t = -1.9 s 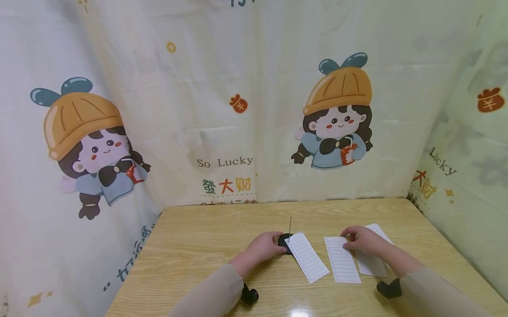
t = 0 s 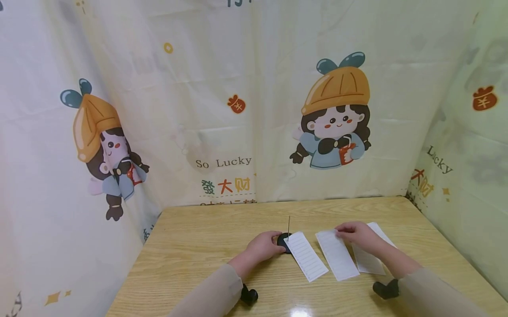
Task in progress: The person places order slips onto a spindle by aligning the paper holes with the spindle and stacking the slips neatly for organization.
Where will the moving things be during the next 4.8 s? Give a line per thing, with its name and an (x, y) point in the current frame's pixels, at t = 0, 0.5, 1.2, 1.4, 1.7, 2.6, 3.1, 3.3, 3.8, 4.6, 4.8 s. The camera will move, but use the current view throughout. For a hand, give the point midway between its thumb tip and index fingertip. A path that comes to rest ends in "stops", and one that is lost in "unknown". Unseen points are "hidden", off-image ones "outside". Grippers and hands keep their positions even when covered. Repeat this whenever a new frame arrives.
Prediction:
white lined order slip: (337, 255) (334, 251) (324, 238) (320, 235) (312, 234) (306, 233) stops
left hand: (284, 245) (284, 244) (285, 245) (285, 244) (285, 244) (284, 229) (292, 217) stops
right hand: (337, 236) (334, 232) (326, 221) (322, 218) (315, 216) (307, 214) (307, 213) (306, 213) (307, 218) (311, 228) (311, 228)

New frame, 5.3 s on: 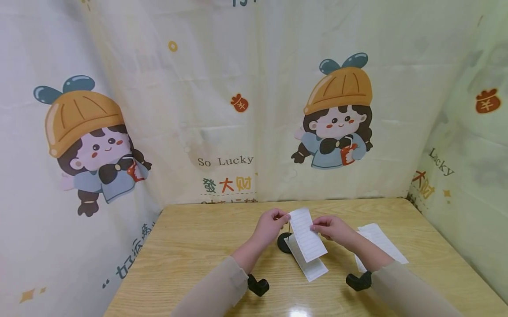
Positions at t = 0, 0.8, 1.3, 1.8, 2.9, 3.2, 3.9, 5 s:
white lined order slip: (307, 234) (308, 241) (308, 246) (307, 252) stops
left hand: (290, 219) (289, 227) (288, 234) (287, 241) (286, 245) stops
right hand: (312, 230) (312, 239) (314, 245) (314, 251) (316, 256) (316, 255) (318, 251) (367, 241)

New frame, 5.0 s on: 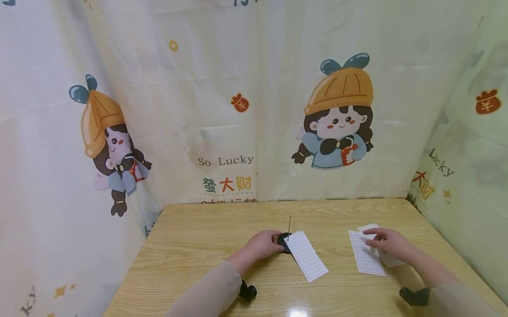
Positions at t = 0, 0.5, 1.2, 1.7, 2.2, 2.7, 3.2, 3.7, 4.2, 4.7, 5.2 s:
white lined order slip: (367, 254) (367, 254) (361, 247) (363, 249) (362, 250) (358, 251) (352, 246) (343, 241) (325, 238) (314, 234) (313, 235)
right hand: (367, 242) (370, 238) (371, 239) (371, 242) (371, 243) (367, 239) (363, 235) (352, 230) (331, 223) (317, 217) (313, 216)

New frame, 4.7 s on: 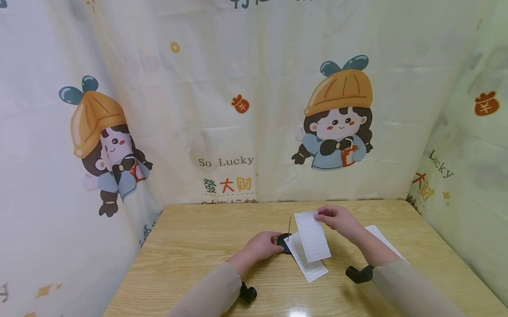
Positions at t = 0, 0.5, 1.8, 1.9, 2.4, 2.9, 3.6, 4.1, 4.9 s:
left hand: (284, 245) (283, 242) (293, 217) stops
right hand: (316, 218) (313, 217) (308, 215) (308, 215) (308, 219) (312, 226) stops

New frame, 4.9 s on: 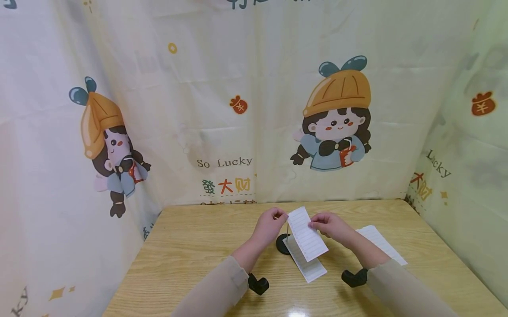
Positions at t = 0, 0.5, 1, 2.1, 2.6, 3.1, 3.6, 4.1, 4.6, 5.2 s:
white lined order slip: (307, 234) (306, 236) (307, 241) (306, 255) stops
left hand: (288, 218) (287, 220) (287, 226) (284, 243) stops
right hand: (310, 227) (310, 230) (311, 235) (311, 253) (312, 255) (312, 255) (312, 254) (319, 247) (342, 242) (376, 244)

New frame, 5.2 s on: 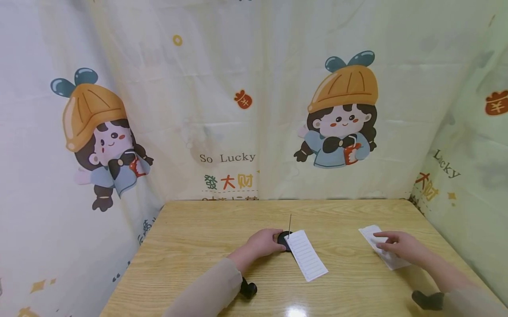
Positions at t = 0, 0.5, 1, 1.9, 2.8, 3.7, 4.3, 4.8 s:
white lined order slip: (382, 247) (383, 246) (383, 246) (381, 242) (382, 244) (376, 239) (364, 236) (353, 232)
right hand: (379, 244) (391, 241) (388, 242) (386, 244) (389, 241) (378, 234) (365, 229) (351, 224)

